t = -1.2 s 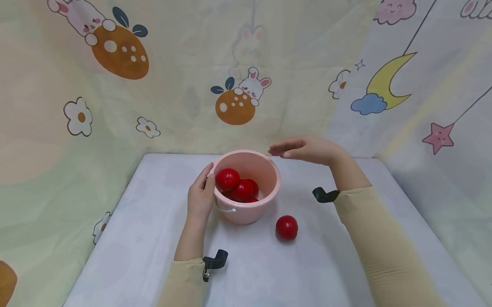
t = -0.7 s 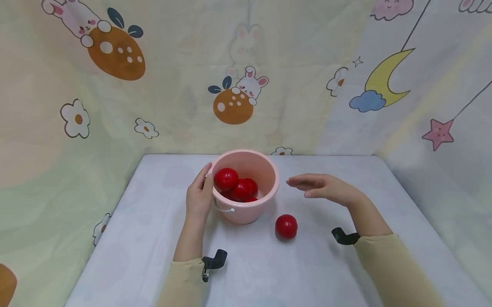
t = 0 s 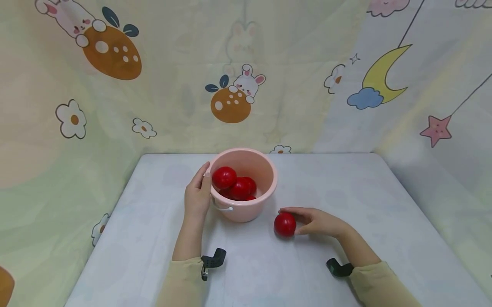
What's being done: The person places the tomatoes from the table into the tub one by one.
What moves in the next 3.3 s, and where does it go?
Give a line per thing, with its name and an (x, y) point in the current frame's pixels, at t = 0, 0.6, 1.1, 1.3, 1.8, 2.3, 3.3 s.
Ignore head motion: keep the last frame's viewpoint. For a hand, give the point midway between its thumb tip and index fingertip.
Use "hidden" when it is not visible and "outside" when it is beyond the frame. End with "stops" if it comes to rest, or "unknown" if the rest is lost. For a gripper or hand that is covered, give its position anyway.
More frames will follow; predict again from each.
red tomato: (285, 224) (285, 224) (290, 209) (295, 188) (272, 153) (244, 160) (241, 164)
right hand: (289, 221) (289, 223) (294, 207) (300, 186) (276, 151) (245, 159) (243, 163)

